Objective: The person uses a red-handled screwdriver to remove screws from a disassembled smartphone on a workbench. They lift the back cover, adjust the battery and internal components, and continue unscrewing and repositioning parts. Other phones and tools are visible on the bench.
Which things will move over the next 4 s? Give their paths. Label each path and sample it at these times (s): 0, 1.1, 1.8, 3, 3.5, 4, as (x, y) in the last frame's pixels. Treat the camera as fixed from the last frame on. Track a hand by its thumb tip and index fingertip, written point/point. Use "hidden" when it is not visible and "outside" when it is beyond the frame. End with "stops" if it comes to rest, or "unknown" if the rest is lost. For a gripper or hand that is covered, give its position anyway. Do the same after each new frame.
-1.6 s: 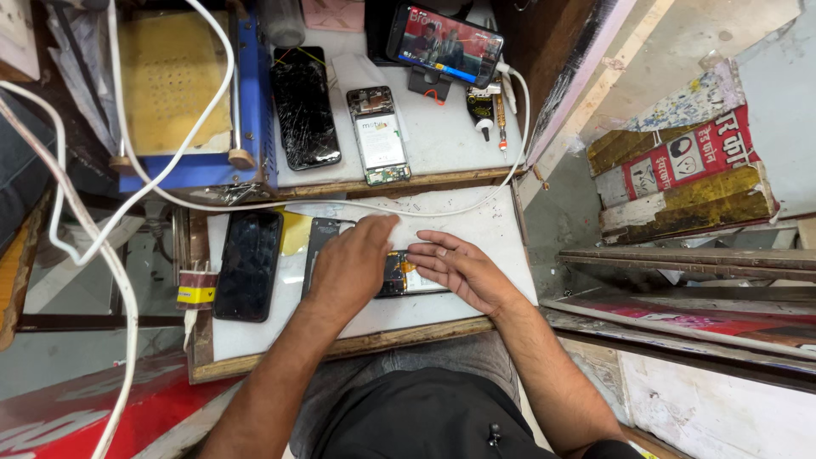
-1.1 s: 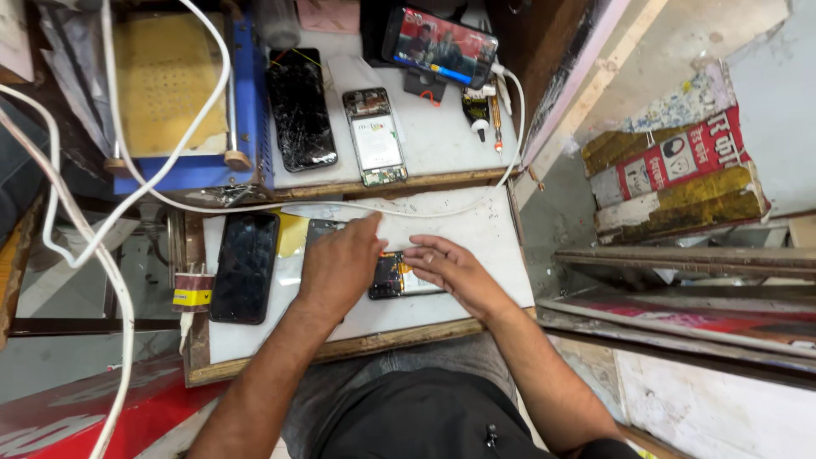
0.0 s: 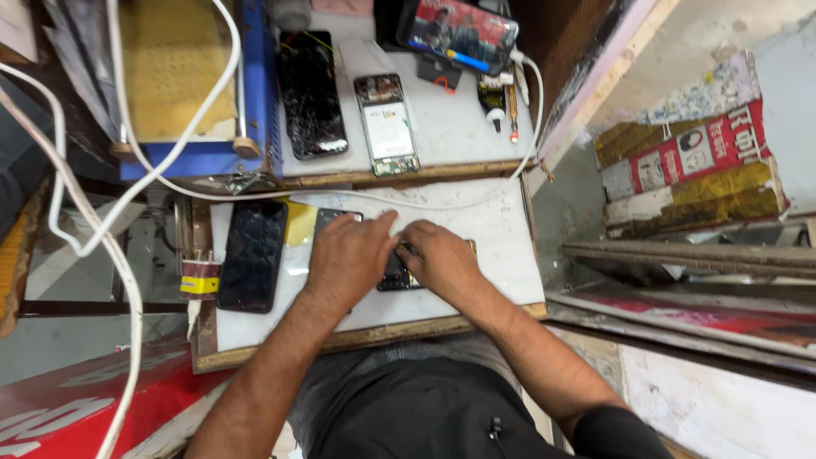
red-handled screwdriver: hidden (361, 288) (411, 292) (413, 290) (409, 288) (378, 243)
left hand: (396, 239)/(394, 216) (370, 285)/(345, 258) (419, 289)/(401, 265) (422, 287)/(402, 263) (416, 283)/(397, 258) (387, 244)/(370, 215)
right hand: (403, 253)/(402, 241) (396, 251)/(400, 249) (404, 257)/(400, 236) (394, 251)/(390, 238) (404, 249)/(395, 232) (437, 257)/(418, 232)

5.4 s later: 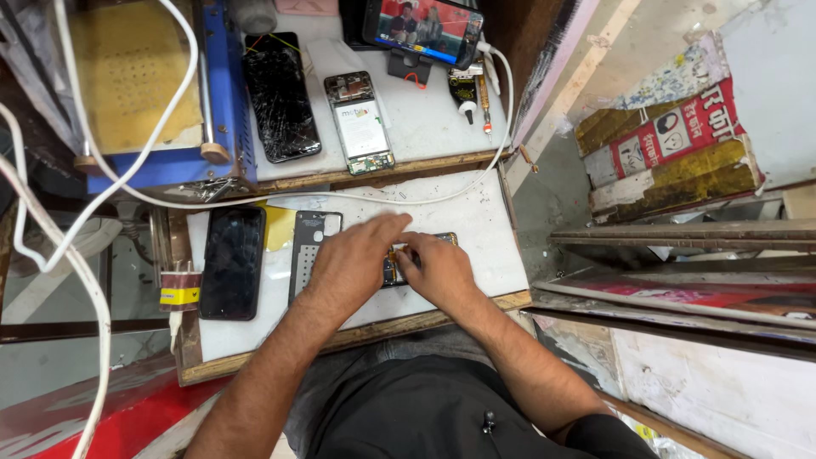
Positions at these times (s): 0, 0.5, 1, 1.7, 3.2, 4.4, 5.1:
red-handled screwdriver: hidden hidden hidden (368, 235) (368, 264) hidden hidden
left hand: (381, 244)/(406, 214) (387, 242)/(407, 218) (385, 245)/(400, 223) (380, 234)/(364, 214) (376, 266)/(363, 232) (395, 265)/(401, 251) (390, 265)/(383, 252)
right hand: (401, 257)/(400, 241) (400, 253)/(399, 240) (400, 256)/(397, 242) (405, 281)/(401, 236) (399, 280)/(397, 234) (401, 273)/(397, 229) (402, 272)/(399, 229)

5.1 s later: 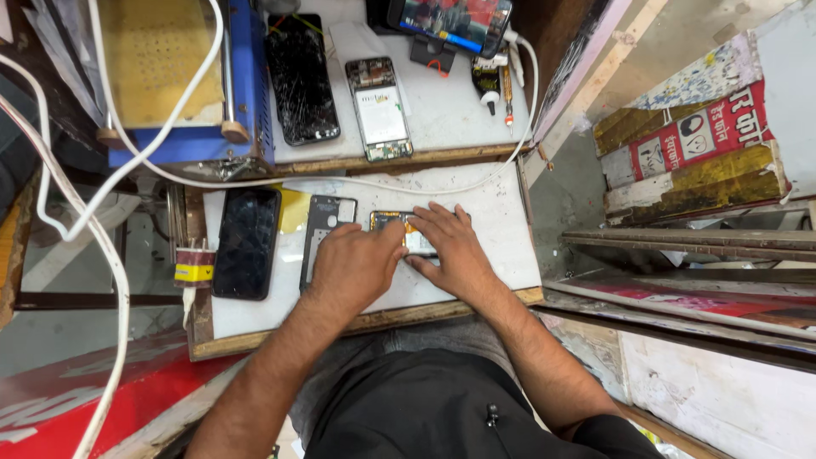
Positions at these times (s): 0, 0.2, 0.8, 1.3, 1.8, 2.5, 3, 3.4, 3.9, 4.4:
left hand: (400, 255)/(394, 241) (405, 251)/(401, 234) (403, 249)/(401, 231) (407, 246)/(405, 222) (408, 249)/(406, 222) (401, 251)/(396, 226) (319, 257)/(295, 235) (316, 261)/(290, 241) (323, 265)/(301, 245) (310, 262)/(285, 243)
right hand: (411, 263)/(411, 219) (410, 262)/(411, 220) (411, 263)/(409, 218) (413, 264)/(407, 229) (413, 266)/(410, 249) (412, 268)/(411, 249) (406, 263)/(405, 253) (416, 259)/(410, 244) (420, 256)/(415, 241) (415, 269)/(412, 258)

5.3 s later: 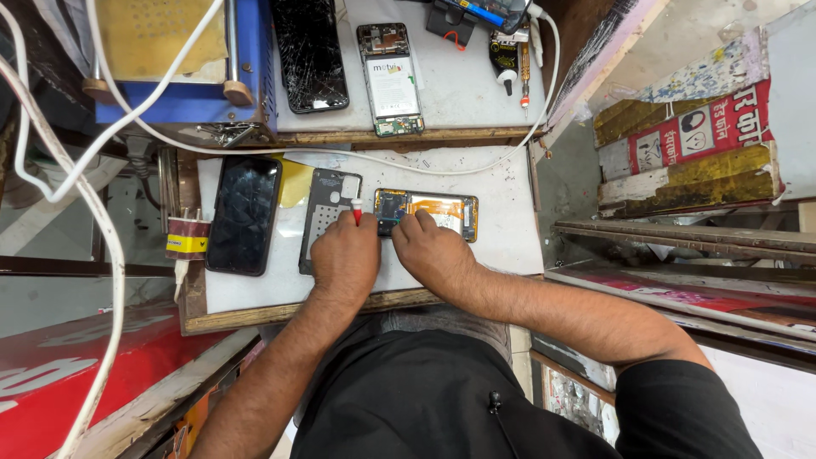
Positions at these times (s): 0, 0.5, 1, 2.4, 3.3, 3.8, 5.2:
red-handled screwdriver: (357, 215) (350, 218) (351, 218) (355, 233) (343, 223) (343, 228) hidden
left hand: (366, 229)/(364, 226) (374, 237)/(366, 227) (375, 236)/(365, 228) (377, 251)/(376, 235) (361, 226)/(332, 185) (361, 229)/(341, 200) (364, 235)/(369, 231)
right hand: (414, 247)/(411, 239) (409, 246)/(408, 237) (409, 245)/(411, 240) (421, 250)/(422, 234) (407, 240)/(404, 222) (416, 236)/(417, 229) (410, 235)/(411, 229)

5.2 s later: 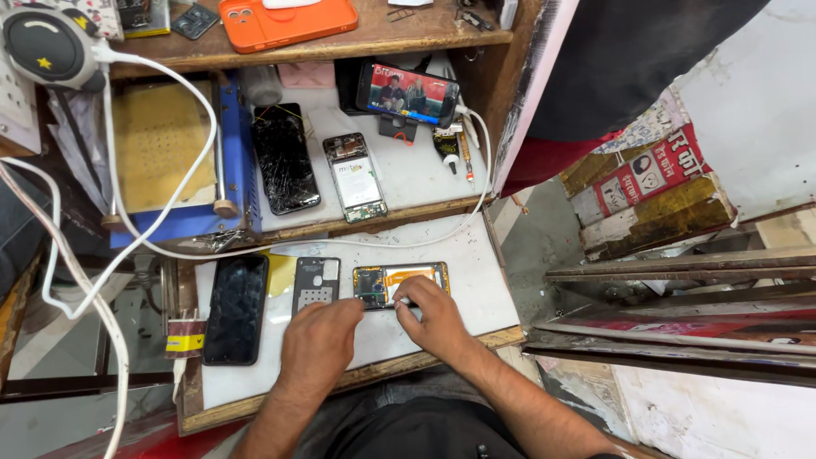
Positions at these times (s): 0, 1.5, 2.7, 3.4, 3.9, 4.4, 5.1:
red-handled screwdriver: hidden hidden (299, 309) (284, 311) (283, 310) (284, 310) (276, 319)
left hand: (353, 311)/(358, 307) (354, 304)/(337, 293) (317, 301)/(293, 290) (286, 324)/(275, 321) (288, 320)/(275, 322) (289, 322)/(277, 322) (282, 323)/(275, 310)
right hand: (399, 305)/(399, 299) (392, 315)/(389, 306) (370, 318)/(362, 308) (373, 321)/(369, 312) (374, 321)/(369, 313) (372, 312)/(362, 298) (331, 308)/(328, 299)

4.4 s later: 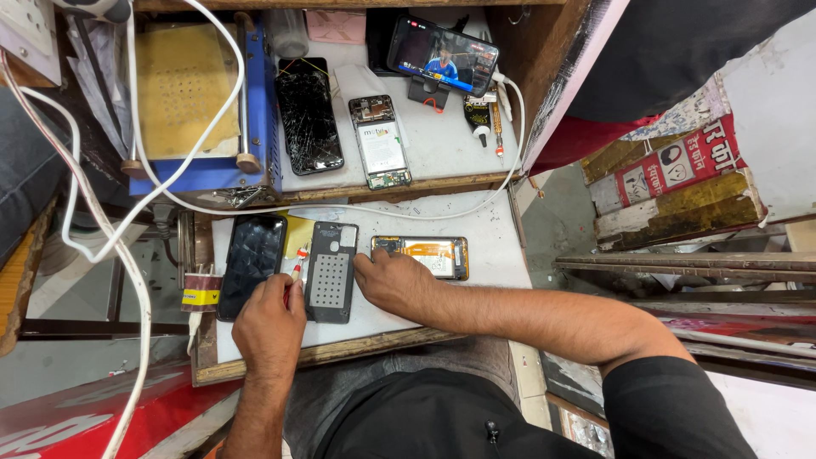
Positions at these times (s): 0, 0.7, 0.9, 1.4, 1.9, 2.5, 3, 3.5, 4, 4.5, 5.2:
red-handled screwdriver: (296, 273) (287, 282) (279, 289) (353, 256) (330, 262) (300, 270) stops
opened smartphone with orange flex cable: (421, 256) (421, 256) (421, 256) (421, 256) (421, 256) (421, 264) (422, 239) (423, 233) (421, 237) (417, 241) (440, 263)
small flat metal pry tool: hidden hidden hidden hidden hidden hidden (383, 230) (400, 224) (398, 224) (404, 224) (350, 281)
left hand: (299, 285)/(287, 283) (293, 285)/(286, 272) (291, 290)/(281, 278) (358, 260)/(345, 233) (301, 275)/(292, 246) (247, 206)/(235, 211) (383, 237)/(384, 218) (400, 232)/(399, 214) (398, 231)/(398, 214) (404, 228)/(404, 213) (350, 281)/(351, 278)
right hand: (381, 282)/(372, 267) (342, 275)/(339, 266) (389, 250)/(376, 242) (446, 262)/(437, 246) (422, 279)/(418, 253) (390, 281)/(390, 245) (440, 214)/(436, 203) (430, 219)/(434, 205) (424, 218)/(431, 204) (414, 230)/(427, 198) (412, 258)/(400, 232)

